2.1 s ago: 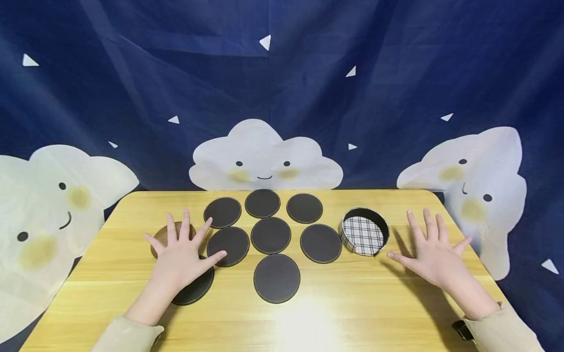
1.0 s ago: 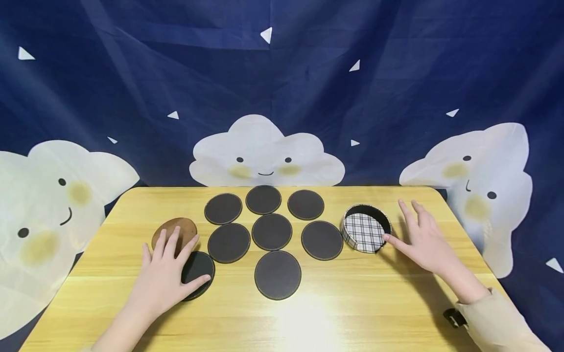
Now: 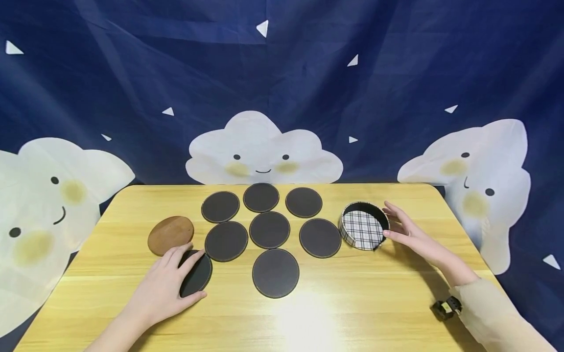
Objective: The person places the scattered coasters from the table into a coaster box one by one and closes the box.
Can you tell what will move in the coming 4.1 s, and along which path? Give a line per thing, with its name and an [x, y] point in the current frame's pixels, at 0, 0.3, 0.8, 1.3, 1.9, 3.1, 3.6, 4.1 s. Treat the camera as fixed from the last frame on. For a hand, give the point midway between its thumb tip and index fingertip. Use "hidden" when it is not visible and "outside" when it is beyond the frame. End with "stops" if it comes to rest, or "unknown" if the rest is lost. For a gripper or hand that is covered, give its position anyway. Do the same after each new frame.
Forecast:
black round coaster: [189, 274] [189, 274] [190, 273] [191, 273] [200, 267] [254, 242] [269, 235] [291, 230]
left hand: [203, 273] [203, 273] [203, 274] [201, 273] [211, 268] [265, 244] [279, 239] [303, 236]

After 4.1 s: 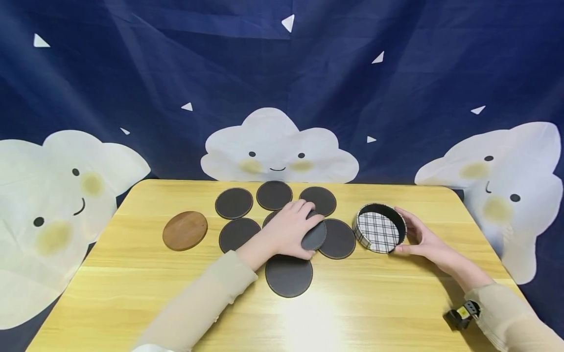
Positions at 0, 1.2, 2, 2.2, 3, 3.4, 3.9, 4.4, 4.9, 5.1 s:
black round coaster: [306, 230] [373, 220] [387, 229] [387, 229] [383, 232] [382, 232] stops
left hand: [317, 236] [384, 227] [396, 237] [396, 237] [393, 238] [392, 236] [363, 223] [316, 204] [280, 199] [271, 199]

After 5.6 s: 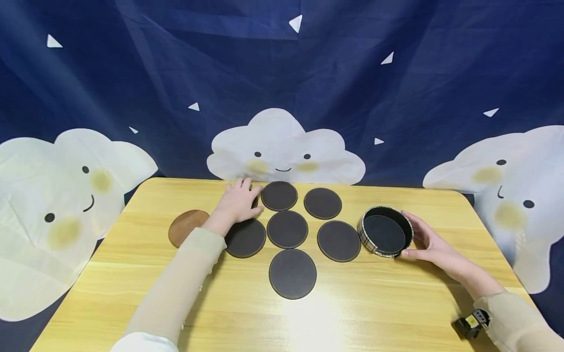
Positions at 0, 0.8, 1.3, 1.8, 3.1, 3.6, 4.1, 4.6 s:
dark brown round coaster: [238, 202] [239, 202] [240, 202] [246, 196] [306, 197] [335, 205] [363, 214] [381, 218]
left hand: [260, 198] [254, 199] [253, 200] [258, 196] [318, 201] [347, 211] [375, 222] [394, 227]

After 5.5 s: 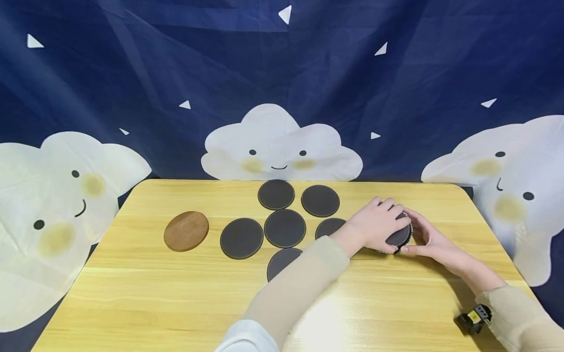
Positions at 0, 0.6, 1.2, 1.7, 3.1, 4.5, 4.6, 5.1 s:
left hand: [404, 237] [404, 236] [402, 234] [395, 231] [308, 226] [260, 244] stops

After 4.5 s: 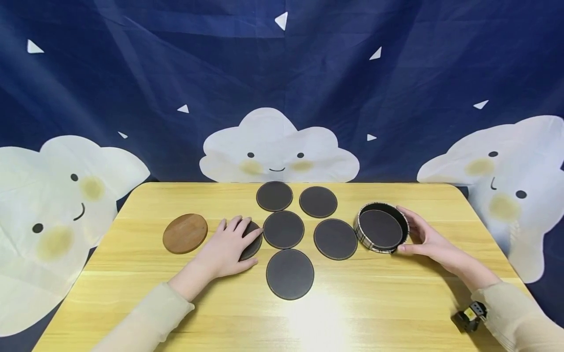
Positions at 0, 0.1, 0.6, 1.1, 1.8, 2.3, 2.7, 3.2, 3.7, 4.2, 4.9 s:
dark brown round coaster: [241, 240] [241, 240] [241, 240] [240, 239] [244, 237] [261, 235] [275, 234] [299, 234] [321, 230] [349, 222] [374, 222]
left hand: [258, 245] [258, 245] [256, 243] [256, 243] [258, 240] [275, 239] [288, 240] [312, 241] [334, 239] [362, 232] [388, 232]

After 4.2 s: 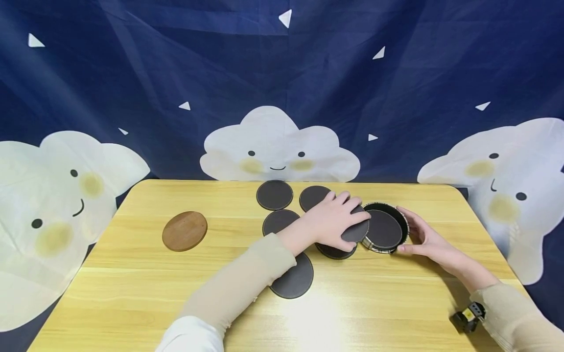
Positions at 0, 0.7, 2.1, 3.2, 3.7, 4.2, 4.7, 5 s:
dark brown round coaster: [350, 222] [375, 222] [387, 228] [381, 228] stops
left hand: [362, 231] [388, 232] [402, 237] [390, 226] [370, 212] [345, 204] [321, 199] [311, 198]

